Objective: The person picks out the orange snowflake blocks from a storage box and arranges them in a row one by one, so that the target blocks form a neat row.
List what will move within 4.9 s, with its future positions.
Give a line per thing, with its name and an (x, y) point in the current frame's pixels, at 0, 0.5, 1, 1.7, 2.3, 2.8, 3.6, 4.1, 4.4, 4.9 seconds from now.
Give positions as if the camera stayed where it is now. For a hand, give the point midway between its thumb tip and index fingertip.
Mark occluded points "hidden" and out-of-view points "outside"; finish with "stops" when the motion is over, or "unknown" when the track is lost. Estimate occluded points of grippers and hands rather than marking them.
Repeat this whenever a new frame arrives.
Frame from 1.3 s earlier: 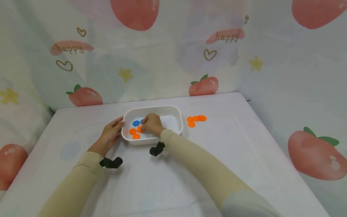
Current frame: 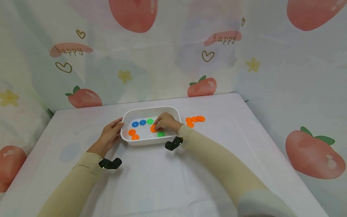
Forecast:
orange snowflake block: (153, 128) (158, 127) (161, 124) (172, 121) (181, 121) (189, 120) (193, 122) (194, 124) stops
right hand: (161, 127) (165, 125) (168, 124) (179, 120) (189, 119) (197, 118) (201, 121) stops

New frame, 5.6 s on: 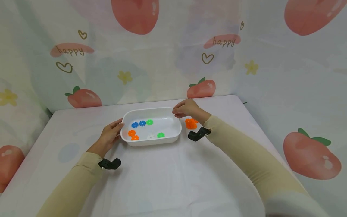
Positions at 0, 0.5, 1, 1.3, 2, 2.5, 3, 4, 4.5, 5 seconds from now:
orange snowflake block: (135, 138) (135, 138) (135, 138) (135, 138) (134, 138) (134, 138) (135, 137) (146, 130) (154, 128) (157, 124)
right hand: (179, 111) (154, 119) (145, 131) (143, 135) (141, 136) (142, 137) (143, 136) (154, 129) (161, 126) (165, 123)

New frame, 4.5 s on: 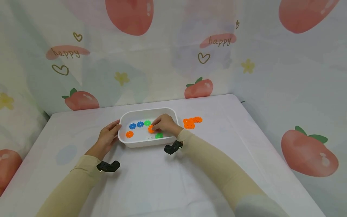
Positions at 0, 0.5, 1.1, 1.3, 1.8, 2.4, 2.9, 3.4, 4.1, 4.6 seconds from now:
orange snowflake block: (151, 129) (155, 124) (164, 121) (167, 120) (178, 118) (189, 118) (193, 121) (196, 123) stops
right hand: (158, 127) (162, 123) (171, 119) (174, 118) (185, 116) (196, 116) (201, 118) (204, 121) stops

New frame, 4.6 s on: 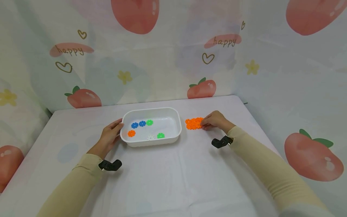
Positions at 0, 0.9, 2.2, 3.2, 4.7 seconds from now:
right hand: (207, 123) (178, 108) (142, 127) (139, 131) (142, 131)

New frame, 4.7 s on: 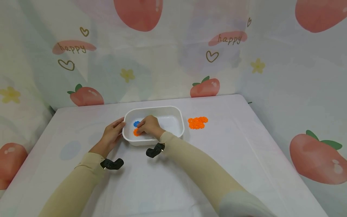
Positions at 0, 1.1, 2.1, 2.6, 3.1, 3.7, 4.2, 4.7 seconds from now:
orange snowflake block: (137, 132) (151, 125) (157, 123) (159, 124) (166, 126) (175, 124) (183, 122) (193, 120)
right hand: (144, 130) (158, 124) (165, 121) (167, 123) (174, 124) (182, 122) (190, 121) (200, 118)

